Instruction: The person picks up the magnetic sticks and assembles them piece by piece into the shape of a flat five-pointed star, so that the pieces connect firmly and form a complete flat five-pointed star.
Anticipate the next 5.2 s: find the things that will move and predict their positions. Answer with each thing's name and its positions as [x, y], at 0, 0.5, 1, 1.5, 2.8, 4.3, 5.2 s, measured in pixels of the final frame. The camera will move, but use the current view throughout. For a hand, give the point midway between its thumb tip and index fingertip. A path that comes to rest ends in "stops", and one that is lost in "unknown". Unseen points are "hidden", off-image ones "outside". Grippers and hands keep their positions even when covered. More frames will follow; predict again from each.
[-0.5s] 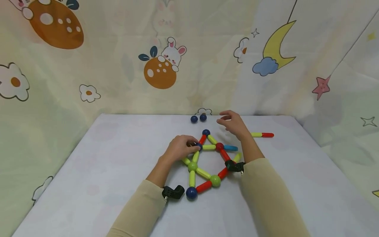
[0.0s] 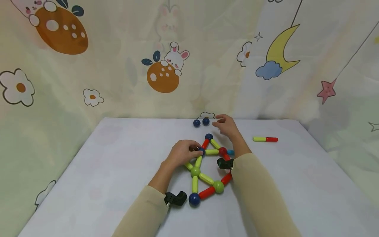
dark blue magnetic ball: [206, 122] [206, 121] [207, 123] [212, 120] [230, 125] [249, 153] [246, 154]
right hand: [216, 120] [209, 118] [207, 122] [213, 118] [231, 124] [250, 155] [250, 155]

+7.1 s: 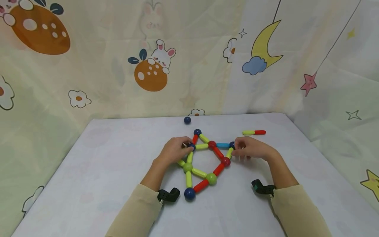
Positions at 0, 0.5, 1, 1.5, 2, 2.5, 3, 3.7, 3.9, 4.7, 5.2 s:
dark blue magnetic ball: [233, 145] [232, 142] [222, 135] [213, 130] [204, 130] [198, 131] stops
lime green magnetic stick: [249, 133] [249, 133] [249, 133] [249, 133] [249, 133] [249, 133] [248, 132] [245, 134] [244, 132] [222, 143] [220, 144]
left hand: [194, 147] [194, 147] [191, 150] [188, 154] [188, 141] [185, 146] [184, 148] [184, 146] [184, 146] [187, 145] [187, 145]
right hand: [236, 153] [230, 160] [227, 151] [223, 145] [218, 147] [223, 141] [253, 133] [249, 135] [246, 134] [224, 145] [222, 147]

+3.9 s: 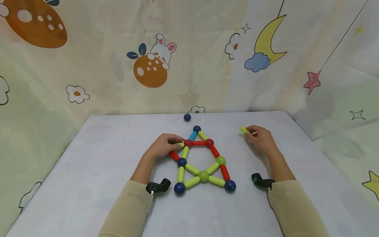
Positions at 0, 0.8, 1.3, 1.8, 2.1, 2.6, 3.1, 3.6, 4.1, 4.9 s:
lime green magnetic stick: [245, 131] [222, 141] [221, 143] stops
red magnetic stick: [262, 134] [262, 134] [262, 134] [262, 134] [262, 134] [258, 137] [257, 138] [254, 140] [250, 137] [240, 144]
right hand: [247, 132] [225, 144] [223, 146] [224, 145] [232, 139] [254, 131] [259, 138] [256, 141] [254, 138] [243, 145]

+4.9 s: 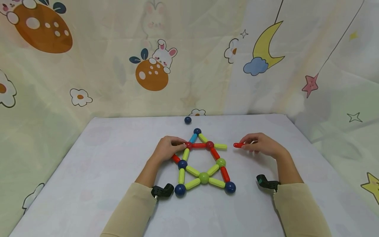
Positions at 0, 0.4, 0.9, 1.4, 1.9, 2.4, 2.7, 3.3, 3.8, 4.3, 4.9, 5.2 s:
dark blue magnetic ball: [188, 120] [188, 120] [188, 120] [188, 120] [188, 120] [188, 120] [188, 120] [188, 120] [187, 120] [188, 123] [195, 113] [201, 112]
red magnetic stick: [239, 145] [232, 154] [229, 157] [227, 156] stops
right hand: [243, 147] [235, 156] [232, 157] [232, 153] [231, 152] [224, 136] [214, 127] [198, 118] [189, 117] [189, 121] [197, 112] [203, 110]

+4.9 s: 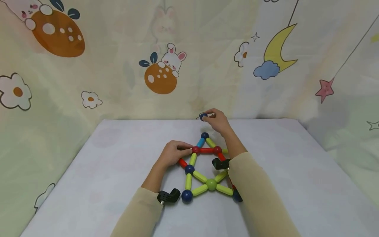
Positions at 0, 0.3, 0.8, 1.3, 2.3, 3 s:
dark blue magnetic ball: [203, 117] [210, 115] [223, 120] [235, 127] [244, 148] hidden
right hand: [205, 115] [212, 114] [226, 119] [238, 126] [247, 148] unknown

